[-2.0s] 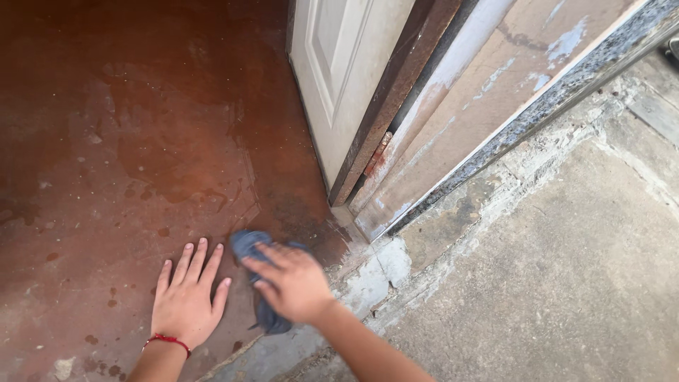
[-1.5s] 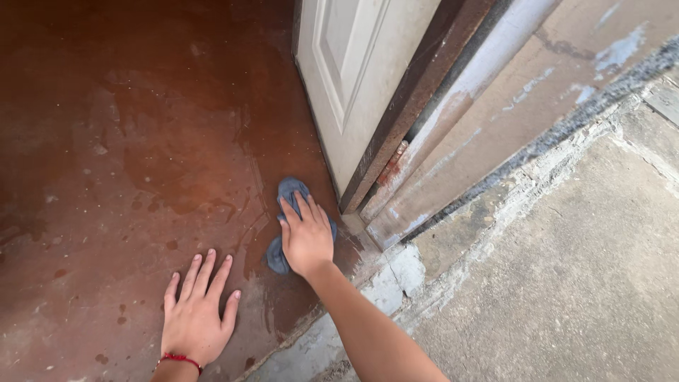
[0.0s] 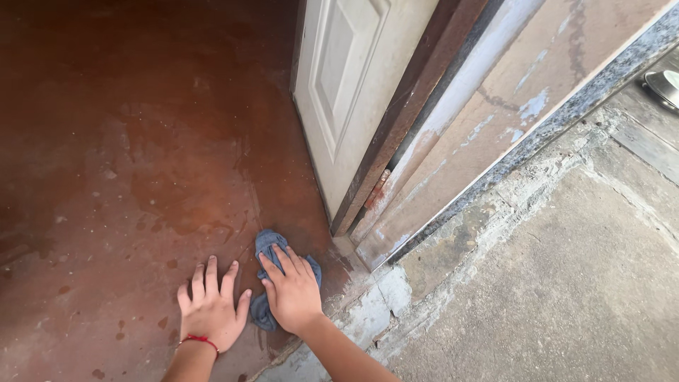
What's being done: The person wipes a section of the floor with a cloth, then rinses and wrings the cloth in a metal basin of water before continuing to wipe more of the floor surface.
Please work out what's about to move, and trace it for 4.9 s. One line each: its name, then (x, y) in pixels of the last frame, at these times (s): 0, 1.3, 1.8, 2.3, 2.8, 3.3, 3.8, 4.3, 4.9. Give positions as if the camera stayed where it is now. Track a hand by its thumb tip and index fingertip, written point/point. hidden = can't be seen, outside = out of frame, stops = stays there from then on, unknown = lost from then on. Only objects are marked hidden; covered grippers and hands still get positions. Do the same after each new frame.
blue cloth: (278, 274) (219, 202) (278, 246) (213, 286) (297, 301) (141, 359) outside outside outside
left hand: (247, 293)/(233, 260) (224, 256)/(172, 220) (200, 321)/(160, 275) (196, 325)/(150, 276) (202, 326)/(163, 273) (99, 309)/(79, 268) outside outside outside
right hand: (266, 282)/(262, 255) (210, 211)/(197, 201) (268, 247)/(265, 229) (204, 295)/(194, 281) (289, 302)/(289, 282) (126, 367)/(122, 348) outside outside outside

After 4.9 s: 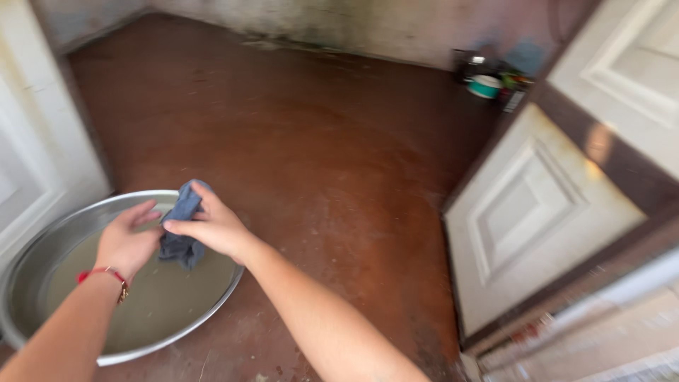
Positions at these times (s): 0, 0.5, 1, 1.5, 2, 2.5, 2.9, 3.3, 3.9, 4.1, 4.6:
blue cloth: (184, 226) (161, 278) (161, 278) (161, 278) (165, 313) (180, 309) (177, 309) (161, 304) (138, 292) (170, 273) (155, 263)
round metal basin: (122, 276) (128, 274) (143, 294) (160, 329) stops
left hand: (159, 231)/(149, 206) (168, 329)/(159, 345) (169, 358)/(174, 370) outside (212, 343)/(212, 319) (173, 284)/(175, 278) (186, 268)/(185, 273) (151, 226)/(147, 254) (49, 180)/(70, 209) (160, 252)/(137, 240) (147, 207)/(154, 195)
right hand: (169, 221)/(195, 184) (182, 317)/(213, 322) (190, 354)/(211, 349) outside (210, 304)/(209, 308) (195, 260)/(197, 264) (176, 297)/(185, 261) (160, 278)/(172, 276) (191, 298)/(201, 293) (202, 213)/(199, 218) (150, 236)/(159, 208)

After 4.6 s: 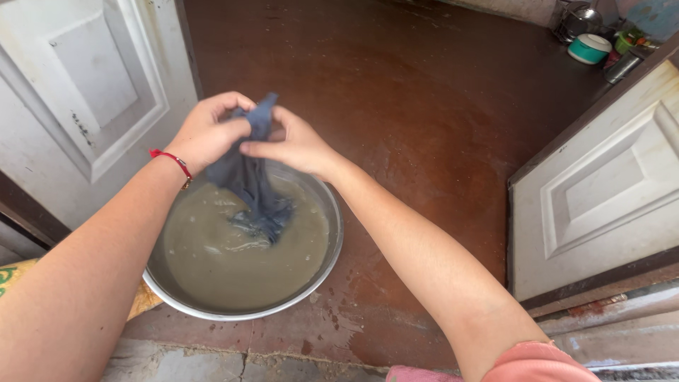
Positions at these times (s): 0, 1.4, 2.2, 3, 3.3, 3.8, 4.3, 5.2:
blue cloth: (248, 172) (257, 218) (252, 189) (256, 115) (252, 154) (267, 153) (271, 179) (258, 171)
left hand: (243, 122)/(249, 112) (240, 259)/(238, 228) (238, 183)/(242, 178) (242, 171)/(234, 174) (229, 137)/(222, 136) (250, 159)/(234, 138) (254, 119)/(268, 139) (183, 120)/(190, 133)
right hand: (246, 147)/(251, 125) (279, 252)/(251, 227) (251, 193)/(251, 177) (329, 13)/(308, 13) (283, 180)/(286, 183) (265, 157)/(270, 149) (270, 137)/(269, 147) (303, 115)/(299, 108)

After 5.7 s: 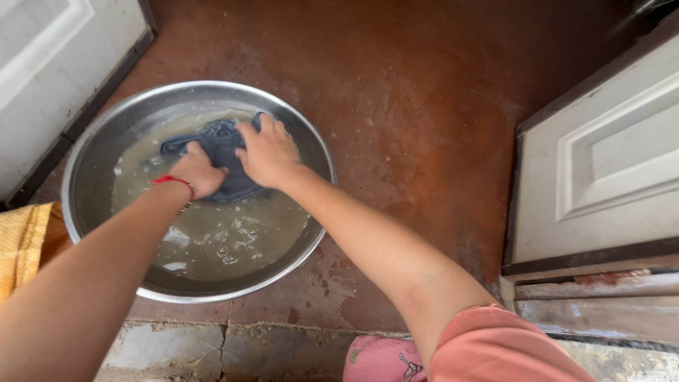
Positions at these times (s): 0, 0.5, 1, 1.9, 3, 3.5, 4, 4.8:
blue cloth: (223, 154) (200, 156) (226, 103) (264, 146) (129, 198) (231, 136) (219, 58) (240, 156)
left hand: (227, 169)/(190, 149) (222, 199)/(215, 201) (176, 72)/(220, 87) (211, 135)/(163, 53) (193, 208)/(209, 173) (222, 132)/(218, 123) (205, 126)/(181, 115) (217, 216)/(212, 181)
right hand: (239, 156)/(237, 127) (242, 186)/(240, 177) (221, 70)/(214, 13) (219, 98)/(227, 101) (274, 194)/(261, 182) (190, 100)/(204, 97) unknown

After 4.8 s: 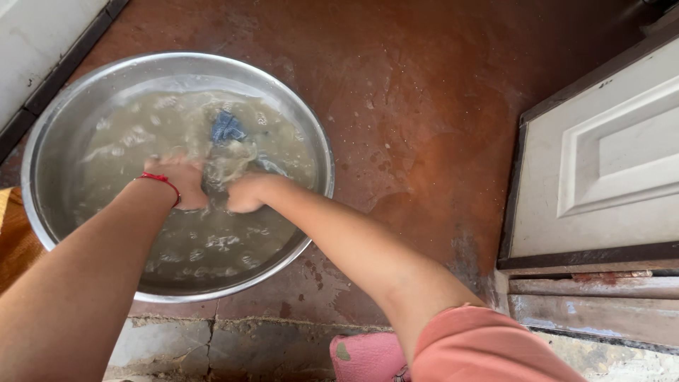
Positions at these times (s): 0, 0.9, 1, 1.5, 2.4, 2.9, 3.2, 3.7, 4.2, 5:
blue cloth: (227, 138) (213, 10) (222, 64) (234, 167) (217, 14) (255, 63) (251, 126) (238, 83) (230, 113) (235, 72)
left hand: (202, 204)/(197, 164) (186, 189)/(176, 143) (183, 187)/(177, 144) (175, 196)/(188, 154) (181, 5)/outside (208, 44)/(212, 34) (223, 138)/(240, 84) (233, 112)/(229, 59) (203, 100)/(218, 75) (223, 91)/(225, 38)
right hand: (233, 205)/(236, 198) outside outside (213, 236)/(210, 194) (292, 17)/outside (233, 75)/(240, 90) (228, 147)/(243, 157) (251, 105)/(251, 74) (212, 147)/(228, 142) (235, 92)/(247, 65)

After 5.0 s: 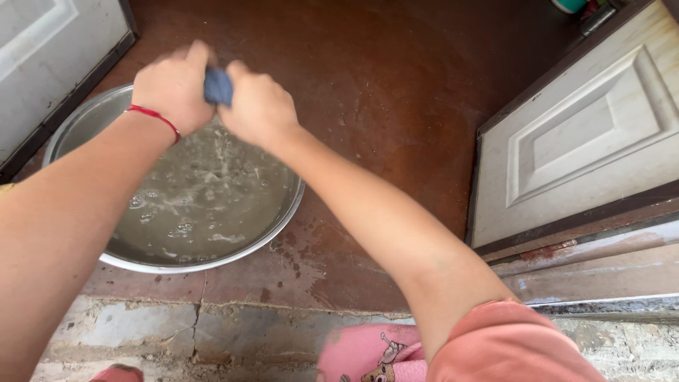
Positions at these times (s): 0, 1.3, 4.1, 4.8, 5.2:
blue cloth: (217, 86) (220, 96) (350, 196) stops
round metal basin: (174, 176) (174, 176) (272, 123) (371, 104) (374, 109)
left hand: (208, 100)/(210, 60) (232, 117)/(220, 120) unknown
right hand: (218, 103)/(227, 81) (241, 103)/(230, 81) (363, 145)/(364, 135) (450, 130)/(457, 125) (447, 130)/(454, 128)

